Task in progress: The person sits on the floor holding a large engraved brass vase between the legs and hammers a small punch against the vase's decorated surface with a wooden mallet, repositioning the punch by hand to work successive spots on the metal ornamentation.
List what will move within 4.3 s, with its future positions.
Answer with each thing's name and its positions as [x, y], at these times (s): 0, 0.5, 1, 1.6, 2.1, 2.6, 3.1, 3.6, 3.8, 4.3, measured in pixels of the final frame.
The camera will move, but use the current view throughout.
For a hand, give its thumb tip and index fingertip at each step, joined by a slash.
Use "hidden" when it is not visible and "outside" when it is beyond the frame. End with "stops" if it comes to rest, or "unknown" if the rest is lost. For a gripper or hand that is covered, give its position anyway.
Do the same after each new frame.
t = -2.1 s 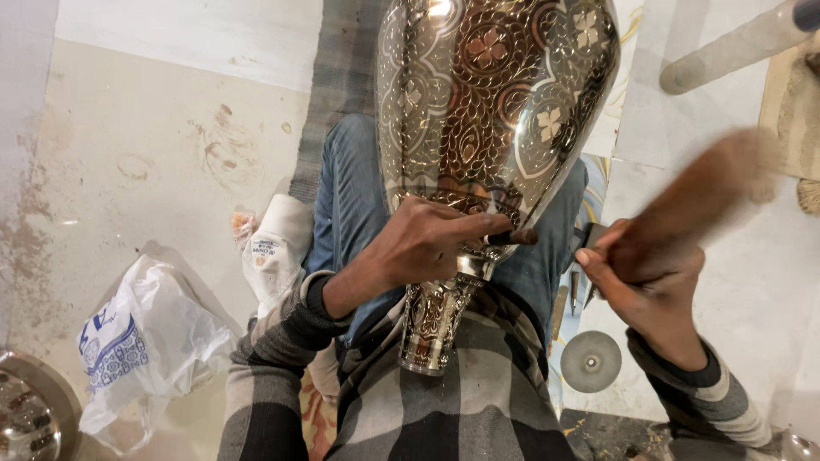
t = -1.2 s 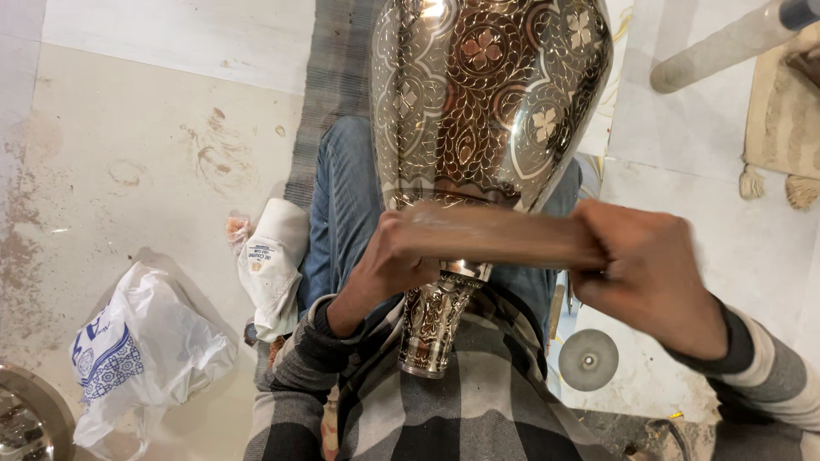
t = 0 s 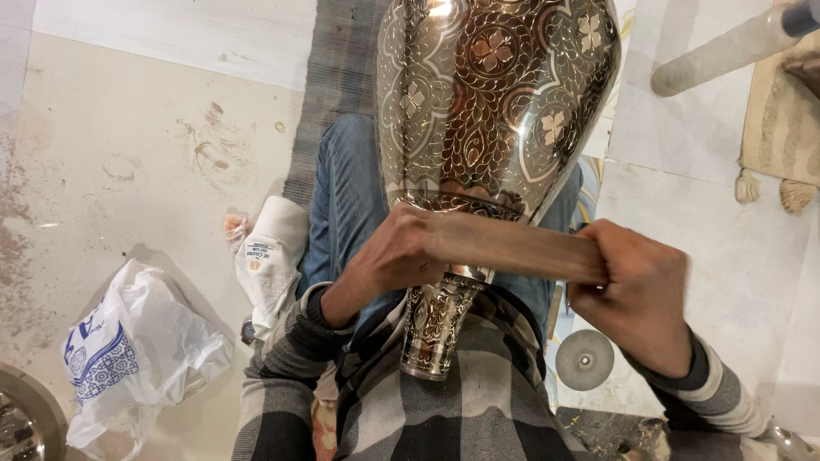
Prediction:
wooden mallet: [519, 248] [558, 266] [544, 247] [537, 207] [619, 167] [507, 206] [512, 189] [475, 217] [483, 213] [503, 196]
small metal punch: hidden hidden hidden [488, 222] [472, 207] hidden hidden hidden hidden [458, 239]
left hand: [446, 243]/[471, 246] [462, 245]/[483, 239] [452, 236]/[495, 237] [457, 219]/[491, 210] [454, 215]/[466, 196] [437, 225]/[463, 212] [440, 217]/[466, 203] [438, 218]/[452, 207] [448, 225]/[457, 221] [450, 229]/[465, 220]
right hand: [579, 272]/[581, 241] [578, 277]/[587, 249] [586, 283]/[595, 256] [578, 263]/[591, 238] [550, 269]/[561, 240] [562, 263]/[563, 224] [565, 247]/[570, 205] [577, 254]/[570, 218] [577, 245]/[580, 213] [582, 240]/[581, 211]

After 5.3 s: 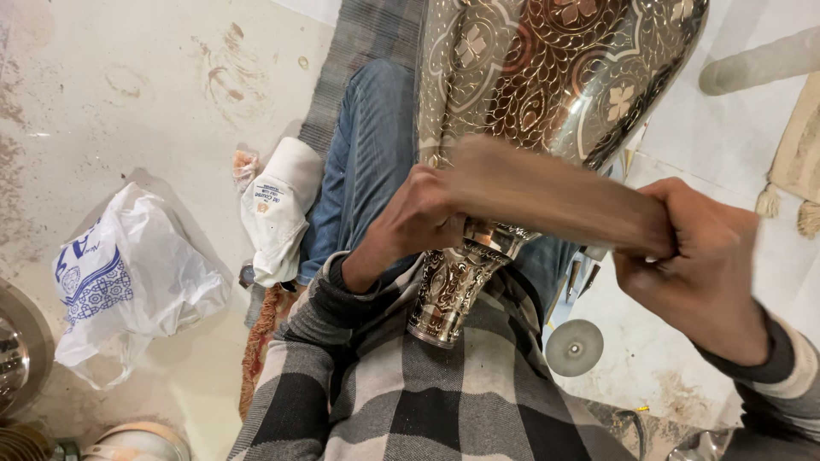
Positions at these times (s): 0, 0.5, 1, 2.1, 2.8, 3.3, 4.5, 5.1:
wooden mallet: [564, 199] [557, 216] [583, 234] [556, 175] [518, 192] [529, 175] [605, 221] [579, 230]
left hand: [467, 210]/[488, 206] [481, 225]/[495, 211] [471, 211]/[505, 201] [472, 193]/[517, 178] [468, 196]/[480, 191] [463, 192]/[478, 193] [473, 215]/[503, 199] [482, 205]/[515, 196]
right hand: [630, 245]/[637, 213] [621, 253]/[637, 227] [625, 261]/[638, 237] [620, 245]/[637, 218] [609, 245]/[620, 217] [602, 234]/[611, 204] [623, 250]/[630, 222] [626, 251]/[639, 228]

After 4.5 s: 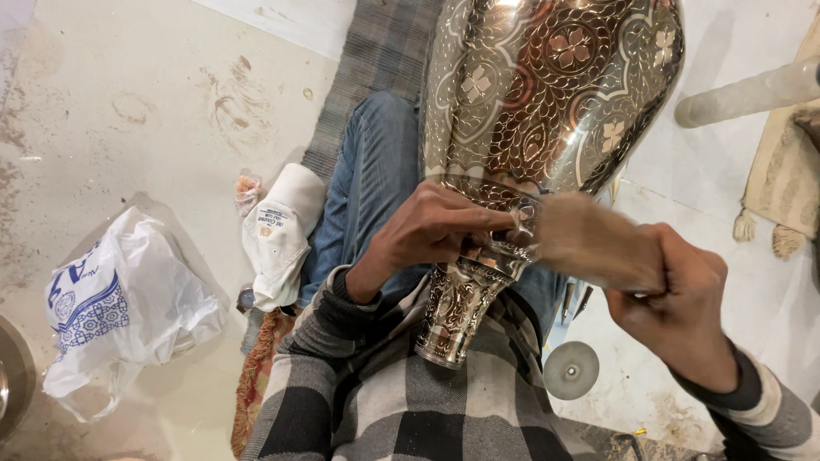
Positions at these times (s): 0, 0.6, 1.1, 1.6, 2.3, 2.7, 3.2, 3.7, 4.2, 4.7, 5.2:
wooden mallet: [600, 243] [576, 252] [660, 199] [620, 166] [506, 158] [477, 188] [494, 207] [516, 214] [531, 220] [569, 225] [584, 164]
small metal punch: [519, 227] [523, 224] [526, 221] [477, 190] [474, 217] hidden hidden hidden hidden hidden [513, 211]
left hand: [473, 237]/[502, 222] [481, 228]/[513, 220] [480, 217]/[515, 206] [466, 203]/[479, 177] [448, 215]/[470, 207] [459, 218]/[471, 217] [458, 217]/[471, 204] [449, 222]/[454, 226] [458, 221]/[469, 229] [472, 229]/[491, 225] [465, 210]/[496, 201]
right hand: [619, 271]/[624, 245] [620, 272]/[633, 250] [620, 251]/[636, 241] [609, 253]/[626, 234] [580, 269]/[580, 235] [591, 255]/[596, 216] [606, 257]/[604, 216] [611, 264]/[614, 227] [624, 274]/[622, 236] [626, 276]/[632, 244] [619, 246]/[639, 215]

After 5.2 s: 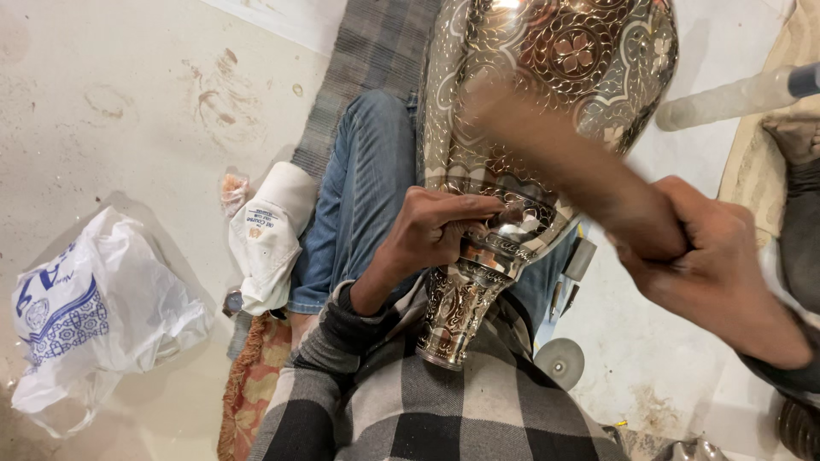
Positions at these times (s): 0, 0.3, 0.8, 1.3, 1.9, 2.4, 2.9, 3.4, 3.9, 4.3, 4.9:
wooden mallet: [579, 166] [527, 171] [506, 202] [497, 179] [510, 199] [508, 215] [535, 218] [530, 180] [516, 167] [506, 199] [501, 196]
small metal punch: [507, 213] [470, 204] [458, 233] hidden hidden hidden hidden [492, 212] [478, 215] [464, 233] [472, 232]
left hand: [460, 211]/[491, 202] [462, 209]/[473, 193] [451, 208]/[472, 211] [461, 213]/[475, 212] [449, 220]/[468, 222] [459, 217]/[478, 208] [458, 216]/[463, 224] [473, 214]/[491, 200] [455, 210]/[474, 204] [463, 212]/[474, 213] [458, 212]/[477, 213]
right hand: [612, 248]/[631, 218] [621, 255]/[623, 217] [622, 248]/[622, 220] [618, 240]/[619, 206] [611, 252]/[615, 218] [613, 252]/[614, 222] [617, 253]/[617, 225] [630, 238]/[631, 200] [610, 234]/[607, 191] [625, 242]/[620, 207] [627, 235]/[628, 206]

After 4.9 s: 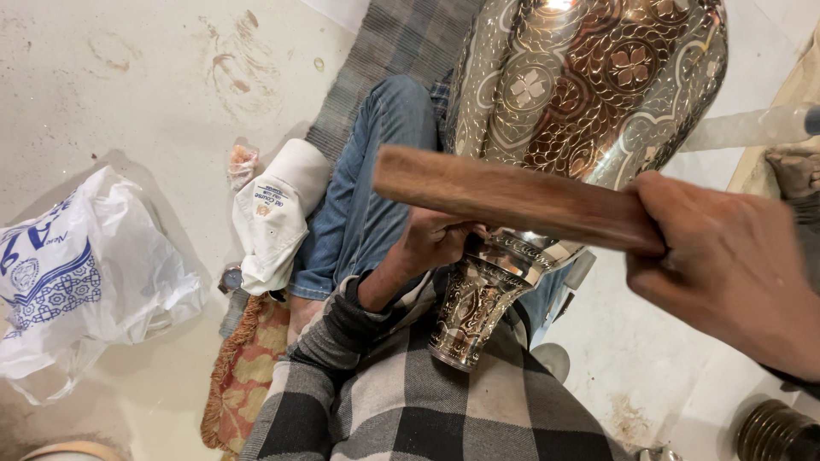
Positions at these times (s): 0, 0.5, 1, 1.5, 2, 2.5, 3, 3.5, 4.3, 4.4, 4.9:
wooden mallet: [519, 200] [520, 204] [523, 218] [546, 230] [557, 180] [532, 185] [504, 180] [504, 199] [509, 198] [515, 200] [521, 209]
small metal punch: [482, 232] hidden hidden hidden [509, 214] [486, 221] [484, 227] [479, 232] hidden hidden hidden
left hand: [470, 210]/[489, 213] [463, 217]/[484, 215] [479, 220]/[494, 210] [479, 215]/[479, 222] [483, 218]/[499, 204] [459, 212]/[481, 207] [464, 211]/[484, 206] [460, 212]/[483, 212] [470, 216]/[486, 211] [466, 215]/[489, 209] [471, 211]/[477, 197]
right hand: [642, 252]/[647, 224] [626, 263]/[636, 228] [635, 262]/[637, 230] [638, 268]/[641, 236] [657, 253]/[676, 222] [636, 248]/[632, 210] [622, 250]/[630, 221] [628, 247]/[643, 226] [631, 244]/[639, 220] [634, 242]/[636, 215] [631, 253]/[640, 228]

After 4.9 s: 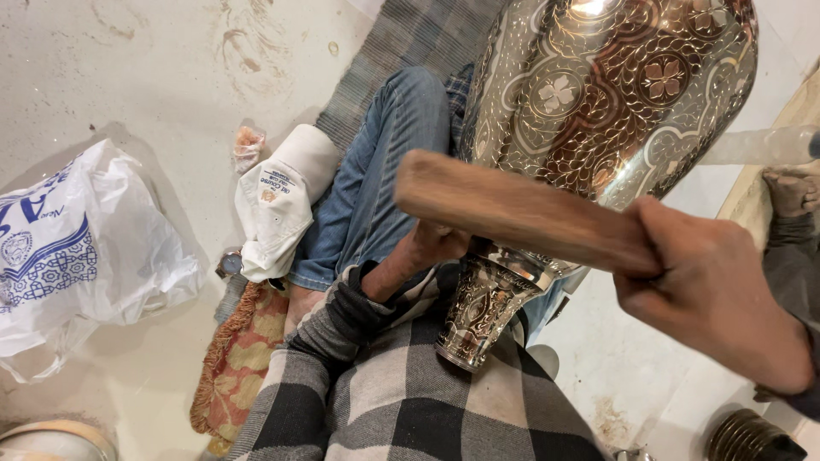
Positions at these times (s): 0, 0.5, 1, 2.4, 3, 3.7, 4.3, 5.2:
wooden mallet: [529, 214] [545, 172] [522, 178] [516, 197] [517, 213] [531, 210] [513, 165] [498, 187]
small metal punch: hidden [503, 211] [480, 213] [483, 229] hidden hidden [476, 212] [483, 221]
left hand: [477, 211]/[486, 198] [484, 211]/[503, 204] [465, 211]/[487, 198] [471, 212]/[494, 209] [470, 218]/[467, 196] [485, 212]/[489, 199] stops
right hand: [636, 265]/[647, 241] [639, 237]/[657, 207] [636, 232]/[626, 193] [642, 243]/[654, 219] [631, 248]/[646, 219] [653, 246]/[663, 217] [614, 236]/[618, 201] [619, 221]/[629, 199]

